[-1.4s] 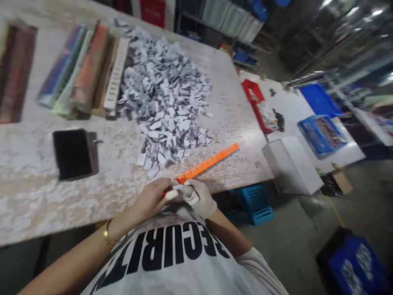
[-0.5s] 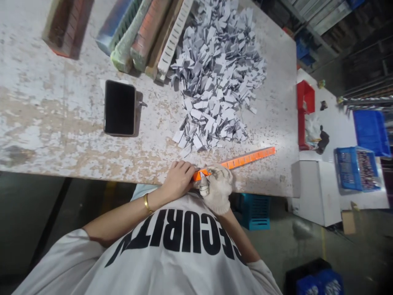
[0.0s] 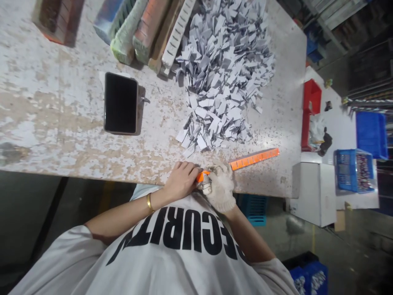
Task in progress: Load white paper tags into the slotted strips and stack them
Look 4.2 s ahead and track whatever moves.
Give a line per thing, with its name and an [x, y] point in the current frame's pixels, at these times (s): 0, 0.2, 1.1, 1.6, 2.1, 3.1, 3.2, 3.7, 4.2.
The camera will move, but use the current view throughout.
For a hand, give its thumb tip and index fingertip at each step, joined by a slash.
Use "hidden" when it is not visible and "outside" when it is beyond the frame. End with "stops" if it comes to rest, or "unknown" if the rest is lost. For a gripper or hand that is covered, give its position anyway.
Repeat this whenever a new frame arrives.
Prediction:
orange slotted strip: [238, 164] [237, 165] [242, 167] [245, 168] [245, 168] [241, 166] [240, 165] [238, 163] [239, 166]
white paper tag: hidden hidden [187, 141] [220, 171] [225, 197] [216, 176] stops
left hand: [195, 178]/[197, 173] [195, 178]/[197, 173] [182, 155]/[188, 153] [215, 177]/[211, 176] [224, 206]/[208, 210] [199, 181]/[198, 177] [193, 179]/[196, 177] [199, 179]/[198, 177] [201, 181]/[195, 176]
right hand: [206, 176]/[204, 173] [205, 175]/[203, 173] [229, 177]/[224, 176] [227, 170]/[220, 172] [229, 194]/[226, 198] [219, 178]/[220, 180] [217, 175]/[218, 175] [214, 173]/[211, 172] [216, 176]/[215, 176]

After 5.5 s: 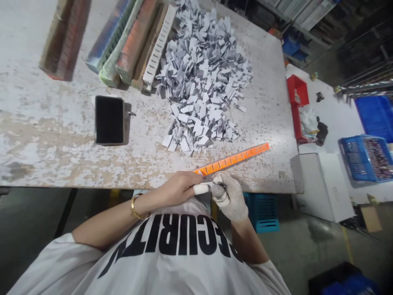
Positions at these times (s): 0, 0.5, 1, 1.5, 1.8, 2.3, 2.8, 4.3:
white paper tag: [210, 187] [214, 196] [219, 179] [209, 172] [211, 172] [214, 168] [204, 182] hidden
left hand: [206, 187]/[198, 194] [215, 202]/[199, 206] [202, 194]/[192, 185] [184, 180]/[186, 178] [190, 181]/[187, 177] [189, 184]/[187, 175] [203, 184]/[192, 191] [202, 164]/[200, 172]
right hand: [213, 185]/[217, 191] [217, 197]/[220, 201] [220, 181]/[221, 190] [210, 170]/[215, 178] [210, 170]/[215, 178] [220, 166]/[222, 177] [209, 178]/[215, 189] unknown

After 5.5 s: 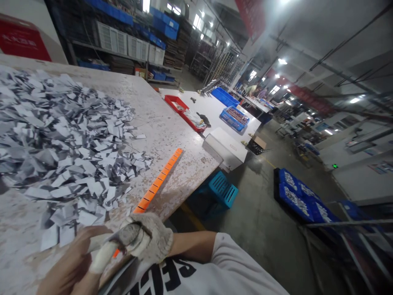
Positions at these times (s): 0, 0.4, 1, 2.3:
right hand: [114, 240]/[119, 231] [111, 248]/[131, 236] [118, 253]/[130, 244] [143, 217]/[144, 216]

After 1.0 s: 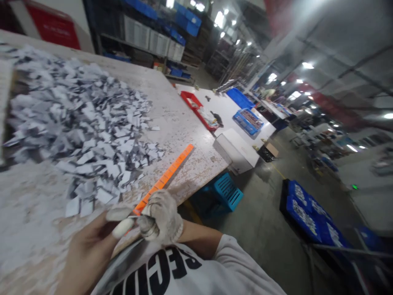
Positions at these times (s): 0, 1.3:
left hand: [127, 221]/[130, 212] [134, 232]/[128, 231]
right hand: [132, 227]/[141, 222] [152, 201]/[153, 200]

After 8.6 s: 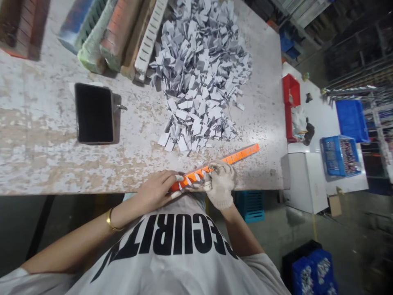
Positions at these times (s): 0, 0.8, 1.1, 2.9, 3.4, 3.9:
white paper tag: hidden hidden hidden [217, 177] [219, 160] [218, 180]
left hand: [179, 191]/[181, 182] [169, 195]/[172, 188] [176, 162]/[177, 156] [209, 183]/[195, 192] [205, 166]/[198, 166] [214, 185]/[199, 184]
right hand: [207, 172]/[206, 171] [208, 176]/[206, 178] [219, 172]/[215, 175] unknown

